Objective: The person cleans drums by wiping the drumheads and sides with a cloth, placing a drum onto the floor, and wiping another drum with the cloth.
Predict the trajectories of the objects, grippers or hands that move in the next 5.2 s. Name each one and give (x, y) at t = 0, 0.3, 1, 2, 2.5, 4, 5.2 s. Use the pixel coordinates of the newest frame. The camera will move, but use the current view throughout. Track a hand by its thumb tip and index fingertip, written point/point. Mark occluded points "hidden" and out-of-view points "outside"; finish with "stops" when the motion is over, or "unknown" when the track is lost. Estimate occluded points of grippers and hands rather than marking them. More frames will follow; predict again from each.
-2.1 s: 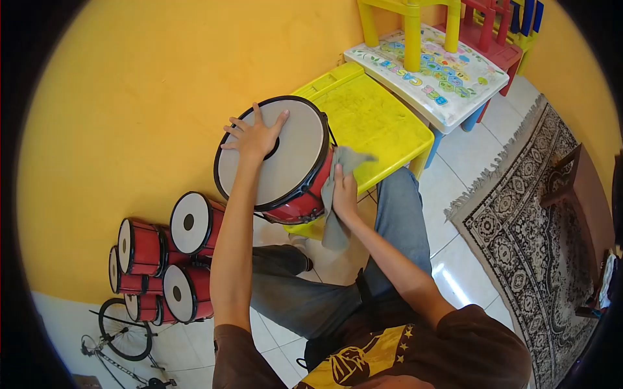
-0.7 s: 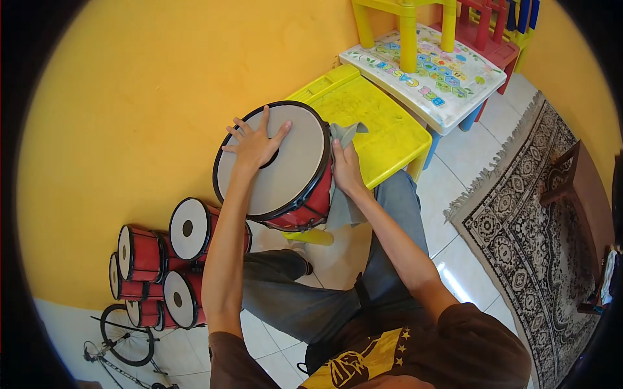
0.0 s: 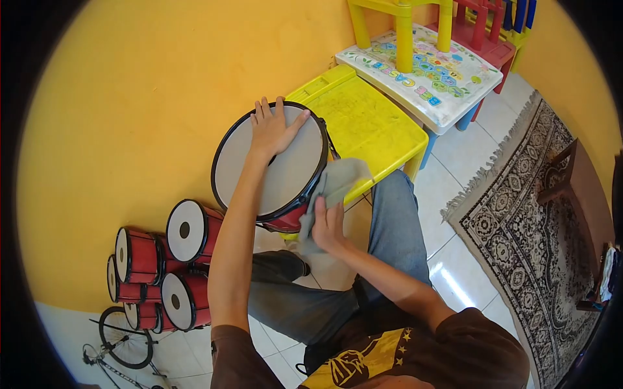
grey cleaning cloth: (331, 190) (337, 171) (337, 156) (331, 181) (379, 197) (310, 225) (350, 179)
left hand: (307, 114)/(276, 97) (307, 114)/(278, 98) (306, 115)/(276, 98) (304, 114)/(277, 95) (307, 114)/(277, 95) (308, 118)/(275, 104) (320, 128)/(301, 103)
right hand: (316, 199)/(317, 184) (333, 160)/(330, 155) (331, 145)/(324, 148) (334, 174)/(324, 183) (374, 208)/(361, 192) (308, 225)/(317, 240) (329, 171)/(330, 166)

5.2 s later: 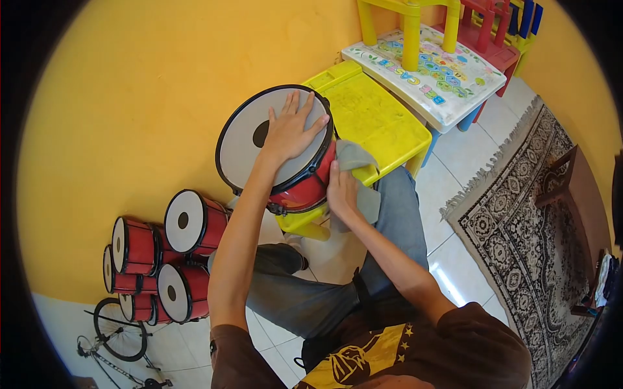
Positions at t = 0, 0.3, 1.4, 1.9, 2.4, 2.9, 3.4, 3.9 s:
grey cleaning cloth: (354, 173) (330, 190) (330, 194) (347, 139) (339, 189) (343, 159) (345, 158) (332, 207)
right hand: (334, 164)/(334, 160) (323, 192)/(319, 183) (321, 202)/(318, 191) (344, 123)/(334, 125) (341, 167)/(336, 165) (327, 159)/(329, 143) (336, 145)/(334, 144) (321, 216)/(320, 207)

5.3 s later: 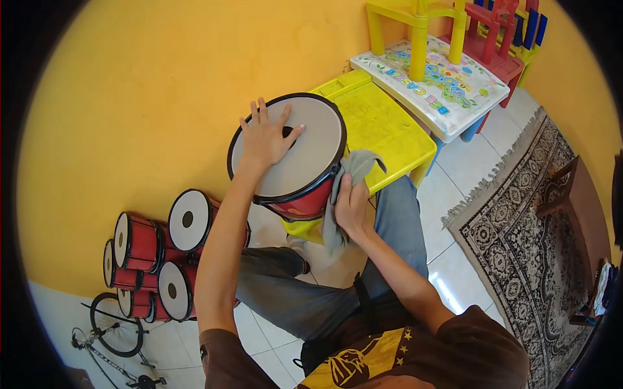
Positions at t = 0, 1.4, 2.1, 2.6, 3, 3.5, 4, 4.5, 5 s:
grey cleaning cloth: (347, 185) (358, 149) (357, 184) (353, 185) (358, 165) (363, 181) (362, 140) (361, 190) (352, 184)
right hand: (347, 175)/(344, 163) (353, 138)/(343, 134) (349, 183)/(344, 173) (354, 182)/(344, 183) (357, 167)/(351, 161) (347, 178)/(340, 187) (356, 115)/(343, 119) (344, 193)/(340, 188) (342, 186)/(336, 187)

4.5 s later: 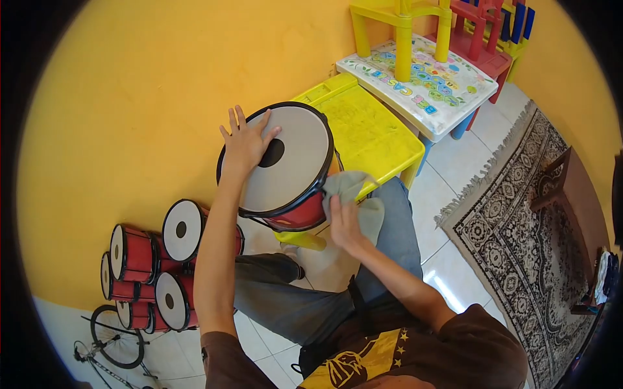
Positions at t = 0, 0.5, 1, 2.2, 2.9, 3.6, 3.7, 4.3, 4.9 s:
grey cleaning cloth: (349, 194) (338, 190) (340, 169) (339, 204) (357, 168) (334, 169) (341, 169) (351, 152) (252, 78)
right hand: (331, 199)/(328, 193) (328, 192)/(323, 193) (339, 153)/(336, 169) (343, 179)/(353, 199) (337, 146)/(338, 144) (335, 134)/(337, 126) (335, 137)/(335, 137) (339, 152)/(337, 148) (251, 32)/(251, 41)

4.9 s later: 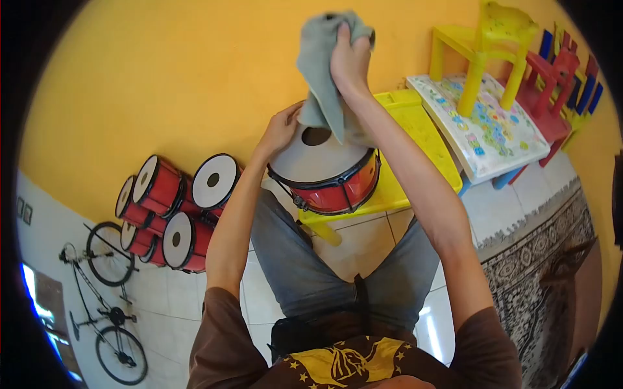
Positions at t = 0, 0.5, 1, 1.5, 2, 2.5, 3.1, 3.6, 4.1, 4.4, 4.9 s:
grey cleaning cloth: (326, 68) (299, 157) (289, 156) (302, 153) (294, 152) (298, 151) (304, 116) (309, 125) (292, 148) (296, 128) (294, 146)
left hand: (298, 117)/(303, 105) (274, 117)/(280, 121) (278, 122)/(284, 127) (272, 124)/(281, 130) (274, 118)/(277, 124) (280, 123)/(276, 124) stops
right hand: (336, 27)/(334, 34) (294, 166)/(312, 133) (303, 164)/(325, 146) (305, 158)/(332, 151) (289, 157)/(319, 142) (288, 164)/(315, 150) (306, 124)/(320, 109) (318, 124)/(335, 108) (295, 161)/(301, 142) (291, 128)/(315, 117) (306, 157)/(318, 147)

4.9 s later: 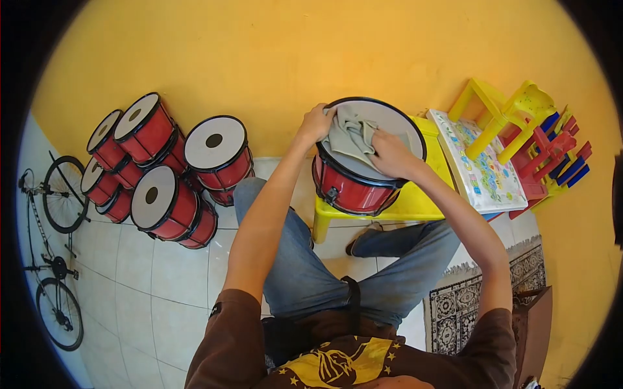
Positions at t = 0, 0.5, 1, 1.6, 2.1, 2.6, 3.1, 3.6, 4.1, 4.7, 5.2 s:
red drum with white head and black rim: (368, 155) (368, 154) (366, 155) (365, 156) (370, 155) (371, 154) (369, 154) (376, 154) (379, 153) (379, 155) (388, 162)
grey cleaning cloth: (353, 134) (355, 122) (358, 119) (362, 119) (362, 173) (357, 175) (357, 171) (399, 182) (364, 177) (390, 186) (376, 188)
left hand: (335, 107)/(326, 106) (330, 96)/(324, 107) (333, 98)/(326, 105) (330, 98)/(326, 105) (330, 106)/(331, 108) (330, 105)/(329, 104) (329, 107)/(329, 105) (336, 123)/(335, 106) (348, 123)/(353, 123) (343, 163)/(343, 135) (346, 168)/(351, 153)
right hand: (364, 149)/(374, 143) (362, 135)/(377, 124) (363, 127)/(378, 121) (371, 125)/(384, 121) (387, 192)/(386, 176) (378, 185)/(377, 174) (368, 180)/(369, 171) (421, 187)/(423, 168) (378, 186)/(380, 175) (410, 192)/(412, 176) (386, 200)/(393, 182)

